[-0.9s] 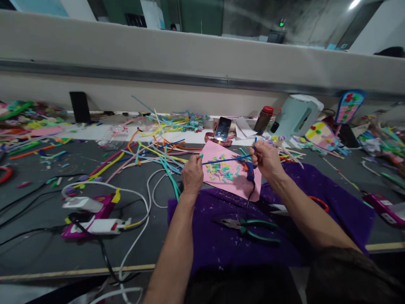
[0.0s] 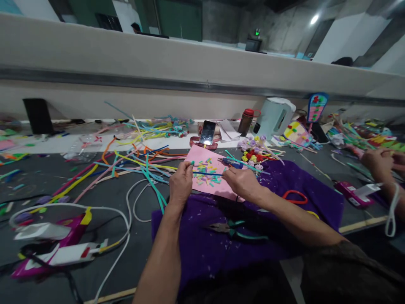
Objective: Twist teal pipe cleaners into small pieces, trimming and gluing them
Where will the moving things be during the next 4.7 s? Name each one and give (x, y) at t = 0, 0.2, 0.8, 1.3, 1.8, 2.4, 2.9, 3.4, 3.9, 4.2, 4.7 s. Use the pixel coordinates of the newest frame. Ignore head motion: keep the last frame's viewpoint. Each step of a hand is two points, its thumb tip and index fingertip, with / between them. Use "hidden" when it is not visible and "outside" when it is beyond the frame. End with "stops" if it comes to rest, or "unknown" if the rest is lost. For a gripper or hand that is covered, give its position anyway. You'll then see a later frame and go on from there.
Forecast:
dark blue pipe cleaner: (209, 174) (212, 175) (192, 159) (157, 156) (173, 165) stops
teal pipe cleaner with coiled tip: (192, 164) (190, 164) (186, 159) (181, 160) (196, 178) (219, 206) (225, 212) (225, 215) (224, 219) (225, 219) (225, 206)
blue hot glue gun: (235, 165) (235, 165) (235, 165) (235, 165) (235, 165) (236, 166) (237, 167) (238, 164) (245, 160) (241, 161) (248, 166)
left hand: (192, 168)/(192, 165) (189, 168)/(190, 166) (187, 165)/(187, 161) (182, 165)/(181, 161) (190, 165)/(191, 166) (225, 173)/(225, 174) (229, 180)/(227, 181) (234, 187)/(232, 190) (232, 190)/(232, 193) (235, 190)/(234, 194) (222, 177)/(221, 175)
right hand: (227, 177)/(226, 178) (239, 181)/(236, 182) (206, 161)/(205, 162) (170, 151)/(172, 149) (183, 158)/(185, 165) (237, 161)/(229, 160) (241, 173)/(243, 177) (240, 171)/(242, 175) (247, 169)/(246, 169) (247, 174)/(245, 171) (254, 175)/(246, 172)

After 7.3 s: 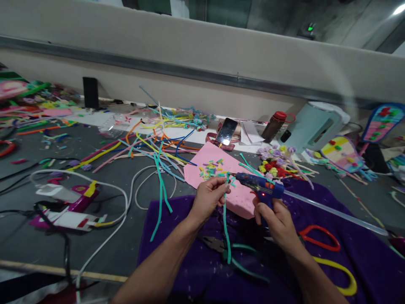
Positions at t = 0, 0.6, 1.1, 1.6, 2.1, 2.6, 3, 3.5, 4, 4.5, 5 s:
right hand: (260, 205)/(259, 220) (260, 204)/(255, 211) (259, 205)/(259, 221) (260, 205)/(255, 214) (259, 207)/(259, 224) (259, 204)/(259, 220) (257, 206)/(259, 223) (261, 203)/(254, 203) (260, 203)/(261, 218) stops

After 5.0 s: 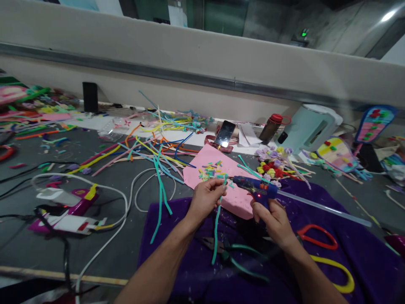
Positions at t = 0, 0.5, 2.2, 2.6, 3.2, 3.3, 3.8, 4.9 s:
teal pipe cleaner with coiled tip: (217, 220) (216, 220) (213, 208) (212, 209) (198, 203) (200, 202) (200, 205) (212, 219)
blue hot glue gun: (258, 189) (258, 188) (249, 183) (249, 185) (246, 178) stops
left hand: (226, 187)/(226, 184) (227, 186)/(226, 184) (220, 180)/(219, 178) (218, 179)/(219, 179) (203, 169)/(205, 170) (203, 168)/(204, 170) (206, 170)/(207, 172) (218, 179)/(216, 185)
right hand: (256, 205)/(258, 219) (257, 204)/(258, 217) (253, 184)/(256, 182) (252, 188)/(255, 185) (243, 187)/(240, 187) (238, 181)/(236, 182) (221, 164)/(222, 165) (222, 181)/(216, 170)

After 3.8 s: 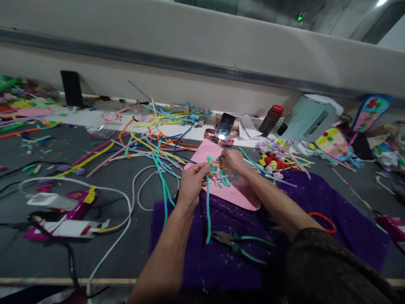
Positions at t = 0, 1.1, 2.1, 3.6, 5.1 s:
teal pipe cleaner with coiled tip: (208, 201) (221, 214) (219, 215) (216, 217) (200, 222)
left hand: (211, 165)/(212, 168) (224, 174)/(222, 180) (226, 174)/(225, 181) (224, 173)/(223, 183) (234, 183)/(230, 192)
right hand: (223, 158)/(224, 159) (229, 175)/(222, 165) (229, 172)/(231, 178) (228, 175)/(228, 175) (242, 177)/(238, 178)

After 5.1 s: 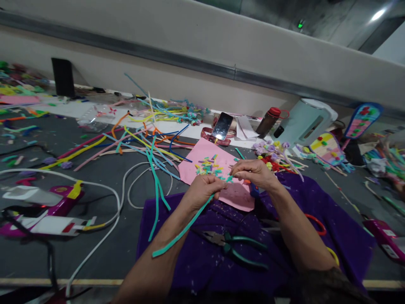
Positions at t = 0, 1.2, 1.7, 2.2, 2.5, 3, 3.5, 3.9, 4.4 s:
teal pipe cleaner with coiled tip: (192, 222) (192, 224) (191, 214) (191, 214) (190, 214) (190, 215) (191, 215) (193, 217) (208, 204)
left hand: (228, 183)/(224, 192) (228, 187)/(223, 197) (223, 179)/(225, 188) (223, 180)/(225, 187) (223, 179)/(225, 186) (222, 179)/(224, 184) (222, 178)/(224, 184) (223, 176)/(225, 182) (220, 173)/(222, 170)
right hand: (236, 177)/(232, 178) (234, 185)/(233, 185) (241, 167)/(237, 168) (233, 180)/(225, 173) (232, 179)/(225, 172) (231, 178)/(226, 173) (230, 178)/(225, 173) (234, 171)/(228, 162) (213, 187)/(215, 192)

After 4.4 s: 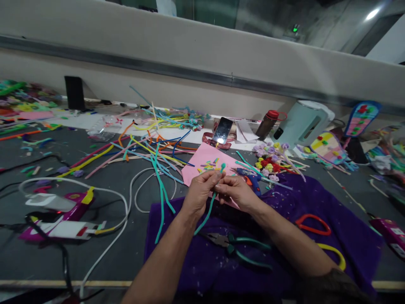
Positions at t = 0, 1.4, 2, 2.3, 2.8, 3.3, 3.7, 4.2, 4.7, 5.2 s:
teal pipe cleaner with coiled tip: (211, 205) (187, 198) (188, 199) (188, 199) (191, 203) (196, 204) (198, 206) (198, 207) (200, 207) (201, 208)
left hand: (222, 175)/(224, 173) (192, 164)/(198, 161) (195, 165)/(199, 163) (194, 165)/(200, 163) (207, 170)/(209, 172) (215, 173)/(213, 180) (218, 174)/(217, 182) (220, 176)/(217, 183) (221, 178)/(218, 185) (223, 179)/(220, 186)

